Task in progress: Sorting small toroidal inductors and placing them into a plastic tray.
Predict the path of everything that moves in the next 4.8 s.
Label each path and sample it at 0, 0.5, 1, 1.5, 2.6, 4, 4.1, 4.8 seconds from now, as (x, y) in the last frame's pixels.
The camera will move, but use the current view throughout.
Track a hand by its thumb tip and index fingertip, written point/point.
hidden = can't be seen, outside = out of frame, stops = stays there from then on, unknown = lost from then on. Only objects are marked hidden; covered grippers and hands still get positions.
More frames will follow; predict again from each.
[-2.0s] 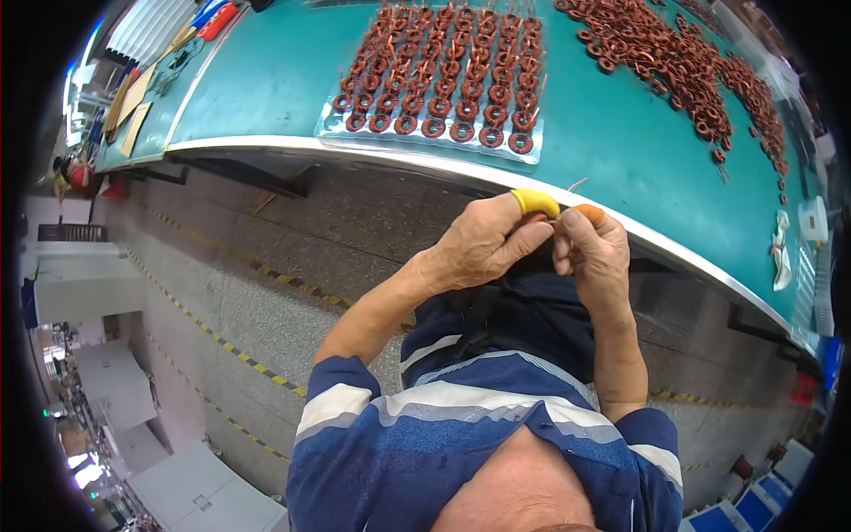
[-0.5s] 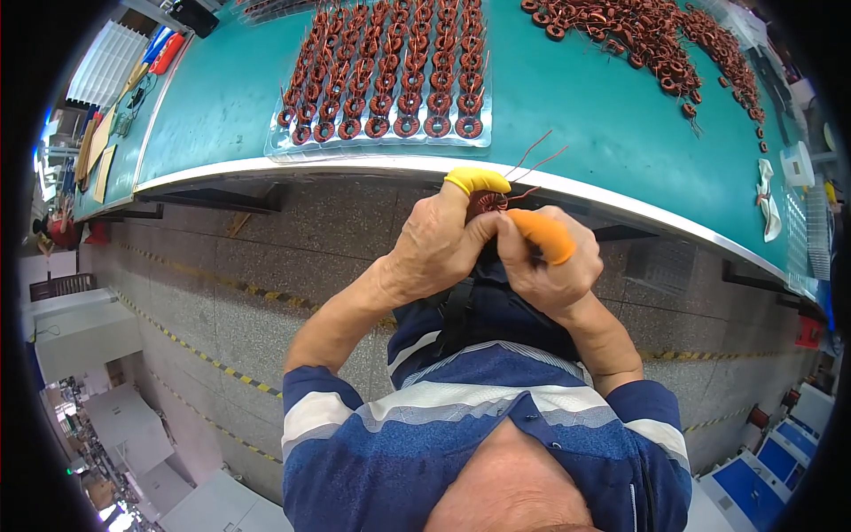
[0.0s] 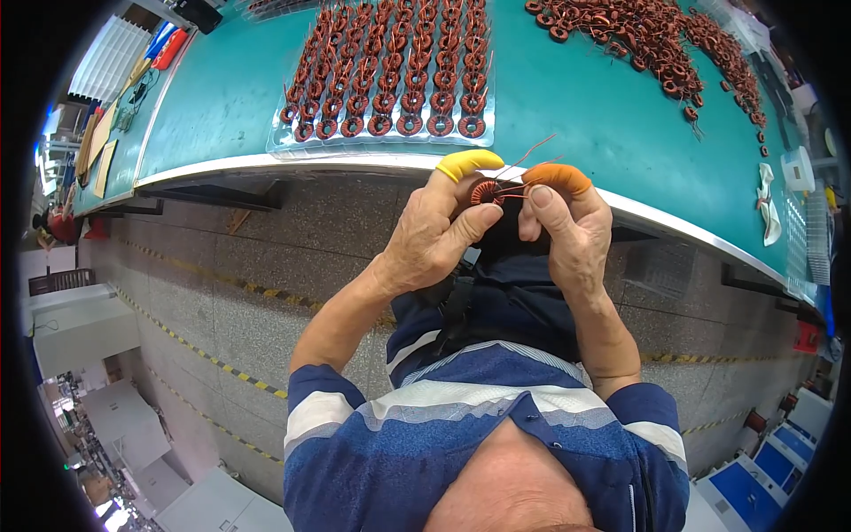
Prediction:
copper-wound toroidal inductor: (484, 194) (481, 193) (485, 195) (477, 189) hidden (282, 137) stops
left hand: (494, 209)/(491, 166) (495, 205)/(494, 172) (499, 204)/(499, 173) (487, 190)/(498, 174) (359, 148)/(370, 140) (270, 128)/(266, 123) (267, 129)/(265, 124) (260, 132)/(262, 118)
right hand: (536, 191)/(528, 184) (533, 201)/(529, 187) (521, 192)/(523, 182) (532, 200)/(539, 152) (600, 152)/(577, 133) (589, 119)/(579, 111) (587, 120)/(577, 112) (585, 129)/(578, 118)

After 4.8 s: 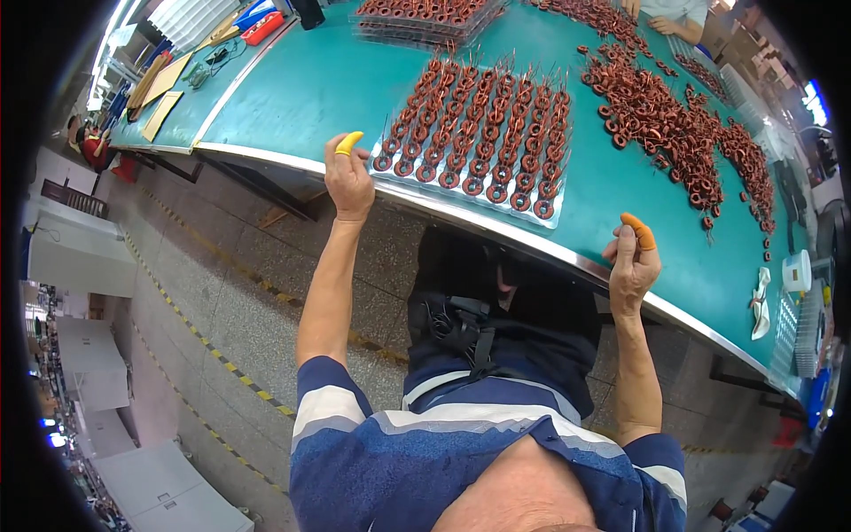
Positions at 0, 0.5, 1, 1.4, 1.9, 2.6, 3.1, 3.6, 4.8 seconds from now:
copper-wound toroidal inductor: (382, 162) (382, 162) (380, 170) (378, 182) (363, 105) (353, 15) (351, 13) hidden hidden
clear plastic tray filled with inductors: (476, 133) (476, 133) (479, 138) (482, 142) (489, 61) outside outside stops
left hand: (353, 148)/(360, 136) (355, 146)/(361, 137) (377, 116)/(388, 115) (395, 121)/(406, 124) (391, 43)/(398, 51) outside outside (514, 109)/(521, 94) (516, 113)/(516, 104)
right hand: (624, 226)/(621, 216) (606, 184)/(596, 178) (586, 172)/(580, 173) (569, 162)/(558, 169) (598, 83)/(585, 95) outside outside/(500, 6) (596, 180)/(594, 166) (755, 339)/(757, 341)

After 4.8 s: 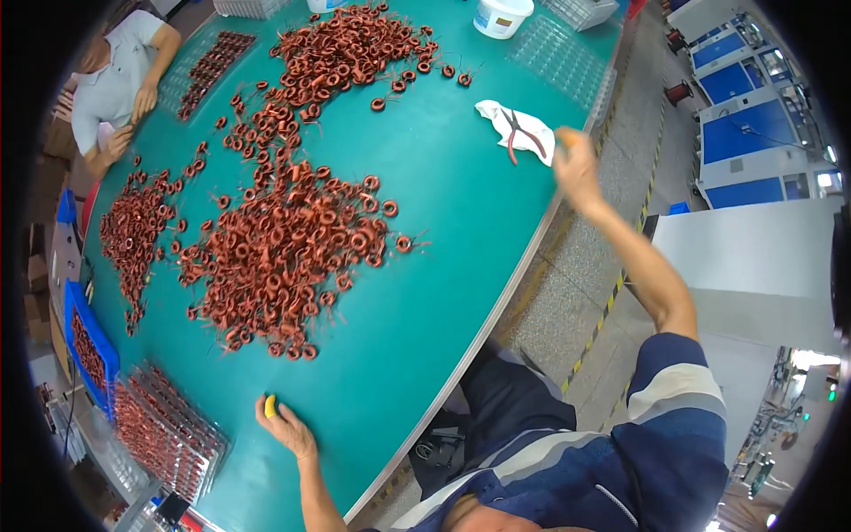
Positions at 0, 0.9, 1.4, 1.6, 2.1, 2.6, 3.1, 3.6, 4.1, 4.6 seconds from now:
empty clear plastic tray: (558, 60) (592, 67) (593, 24) (392, 118) (306, 429) (313, 427) (313, 427) (313, 427) (313, 427) (317, 464)
left hand: (281, 404)/(270, 396) (282, 406)/(268, 397) (263, 399)/(253, 391) (247, 444)/(237, 439) (384, 498)/(378, 495) (421, 437)/(418, 435) (437, 406)/(434, 403) (433, 412)/(430, 410) (365, 454)/(350, 458) (371, 462)/(361, 462)
right hand: (557, 157)/(560, 147) (647, 113)/(640, 116) (669, 104)/(659, 94) (559, 141)/(540, 119) (363, 394)/(358, 382) (494, 311)/(492, 310) (520, 328)/(522, 324) (554, 281)/(556, 278) (493, 269)/(492, 268) (490, 295)/(490, 296)

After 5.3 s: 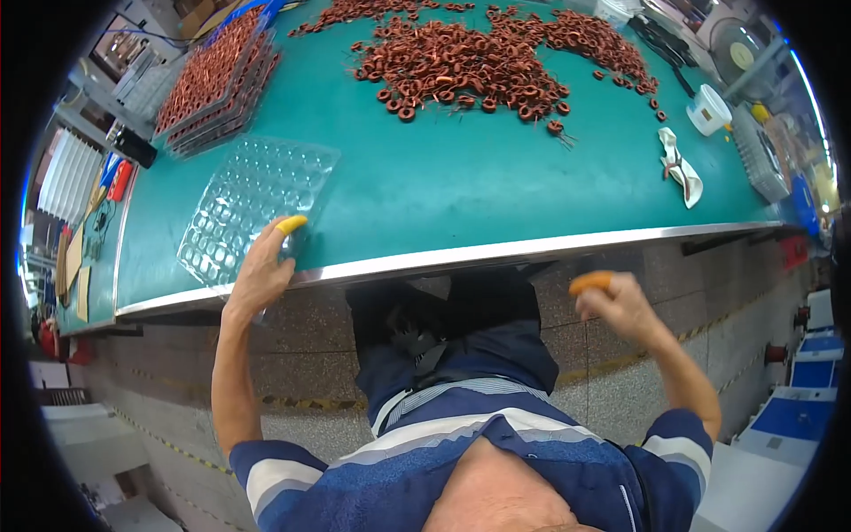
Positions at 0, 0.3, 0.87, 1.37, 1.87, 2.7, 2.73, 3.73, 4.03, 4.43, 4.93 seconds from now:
empty clear plastic tray: (257, 210) (292, 210) (325, 196) (330, 195) (323, 194) (314, 191) stops
copper-wound toroidal inductor: hidden hidden hidden hidden (470, 103) (359, 208) (359, 208) (344, 210) (339, 211) (342, 232) (350, 220)
left hand: (288, 259)/(300, 224) (320, 281)/(325, 264) (330, 293)/(345, 277) (335, 289)/(348, 273) (327, 282)/(334, 270) (346, 207)/(354, 188) (345, 207)/(354, 189) (340, 187)/(355, 191) (331, 200)/(349, 197) (361, 230)/(359, 206) (363, 224)/(359, 199)
right hand: (587, 292)/(577, 288) (565, 141)/(576, 125) (482, 120)/(475, 103) (444, 105)/(439, 97) (473, 78)/(466, 78) (383, 173)/(373, 171) (383, 176)/(375, 173) (366, 189)/(370, 185) (371, 178)/(372, 177) (374, 183)/(378, 184) (397, 206)/(388, 203)

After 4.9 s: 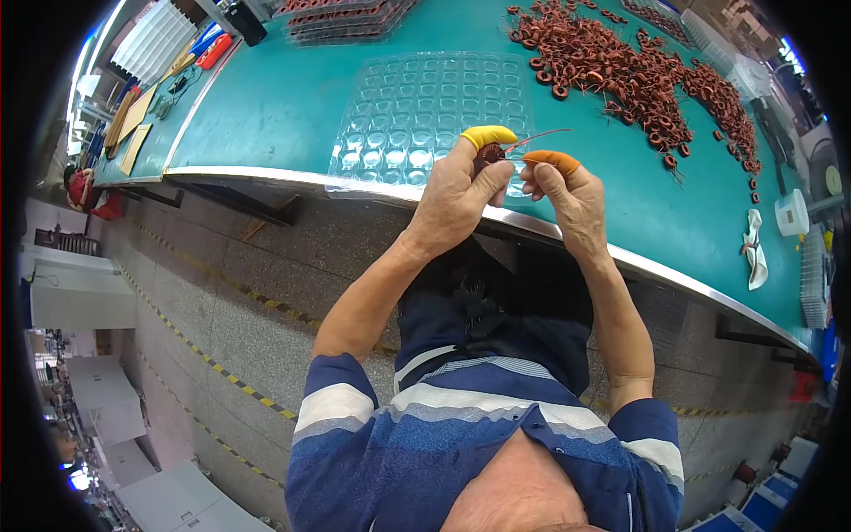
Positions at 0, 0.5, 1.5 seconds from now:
copper-wound toroidal inductor: (489, 156) (495, 168) (496, 185)
left hand: (508, 164)/(508, 141) (511, 177)/(512, 161) (500, 178)/(511, 179)
right hand: (540, 164)/(525, 158) (562, 151)/(537, 165) (535, 171)/(537, 160)

